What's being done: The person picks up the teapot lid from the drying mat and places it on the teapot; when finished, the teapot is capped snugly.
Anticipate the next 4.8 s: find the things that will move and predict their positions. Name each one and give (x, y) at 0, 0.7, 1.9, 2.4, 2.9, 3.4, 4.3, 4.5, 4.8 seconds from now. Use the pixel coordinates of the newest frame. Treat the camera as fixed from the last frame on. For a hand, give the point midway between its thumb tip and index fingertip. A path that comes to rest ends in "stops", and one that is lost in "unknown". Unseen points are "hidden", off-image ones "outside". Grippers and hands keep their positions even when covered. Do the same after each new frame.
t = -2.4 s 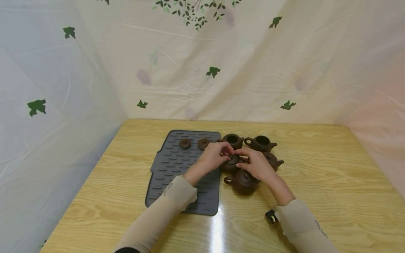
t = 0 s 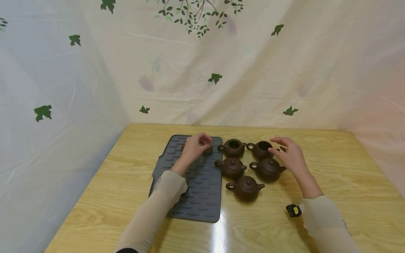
brown clay teapot lid: (207, 149) (207, 149) (210, 146) (217, 142) (229, 140) (246, 138) (267, 146) stops
left hand: (211, 143) (209, 145) (210, 142) (218, 138) (229, 135) (245, 134) (266, 142) stops

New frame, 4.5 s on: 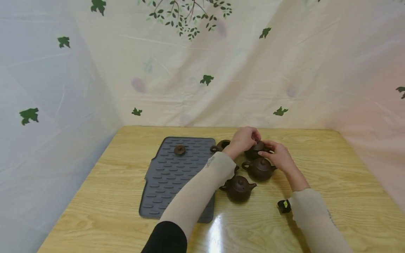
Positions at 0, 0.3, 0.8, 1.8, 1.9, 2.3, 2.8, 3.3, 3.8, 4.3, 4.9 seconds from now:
brown clay teapot lid: (180, 150) (180, 150) (180, 150) (180, 150) (180, 150) (180, 150) (180, 150) (180, 150) (181, 150) (180, 149) (188, 145)
left hand: (258, 142) (258, 142) (258, 142) (236, 135) (233, 135) (222, 136) (209, 137) (191, 138) (183, 144) (181, 146) (189, 142)
right hand: (260, 146) (260, 146) (261, 146) (263, 137) (261, 136) (250, 136) (239, 139) (234, 141) (232, 145) stops

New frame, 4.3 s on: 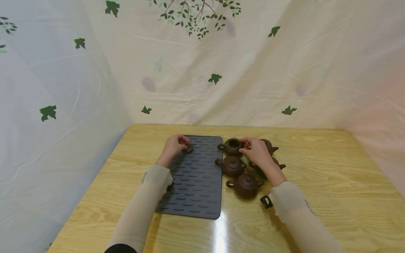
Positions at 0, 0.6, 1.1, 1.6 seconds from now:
brown clay teapot lid: (188, 148) (195, 143) (212, 139) (226, 141)
left hand: (188, 145) (196, 140) (213, 136) (226, 138)

